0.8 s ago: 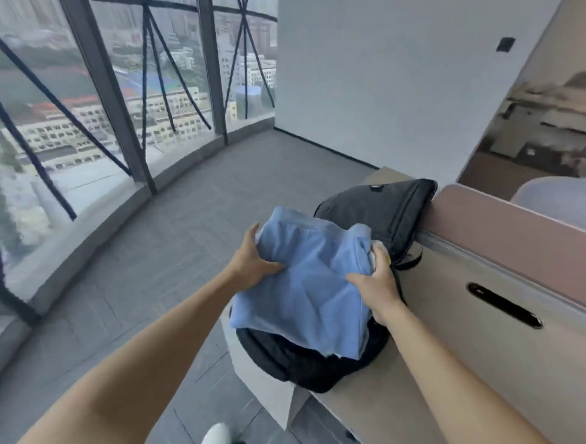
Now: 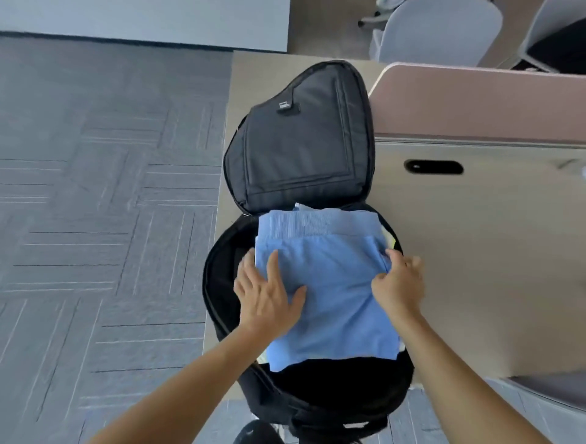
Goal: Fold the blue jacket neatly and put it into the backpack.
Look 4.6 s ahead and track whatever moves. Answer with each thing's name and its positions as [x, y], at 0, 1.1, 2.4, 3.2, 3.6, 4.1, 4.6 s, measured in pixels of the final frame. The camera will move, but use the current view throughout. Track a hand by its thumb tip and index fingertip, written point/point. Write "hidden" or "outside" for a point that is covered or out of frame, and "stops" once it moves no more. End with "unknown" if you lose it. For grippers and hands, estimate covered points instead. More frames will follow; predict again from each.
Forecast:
folded blue jacket: [327, 286] [415, 394] hidden hidden hidden hidden hidden
left hand: [303, 286]/[274, 251] outside outside unknown
right hand: [386, 274]/[388, 248] outside unknown

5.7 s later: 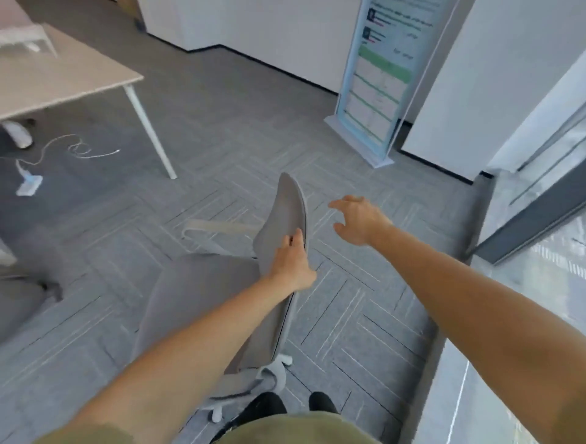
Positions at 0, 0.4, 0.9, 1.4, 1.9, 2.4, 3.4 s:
grey mesh-back office chair: [240, 302] [227, 318] [226, 318] [203, 293] [176, 250] [141, 217] [83, 168]
left hand: [310, 268]/[296, 227] [268, 331]/[260, 301] [234, 329]/[207, 318] [183, 282]/[163, 272] [140, 207]/[126, 204] [101, 150]/[86, 152] [24, 83]/[10, 85]
right hand: [336, 225]/[329, 204] [311, 273]/[304, 268] [279, 294]/[265, 280] [231, 258]/[222, 249] [183, 193]/[184, 189] [135, 141]/[141, 137] [54, 80]/[55, 78]

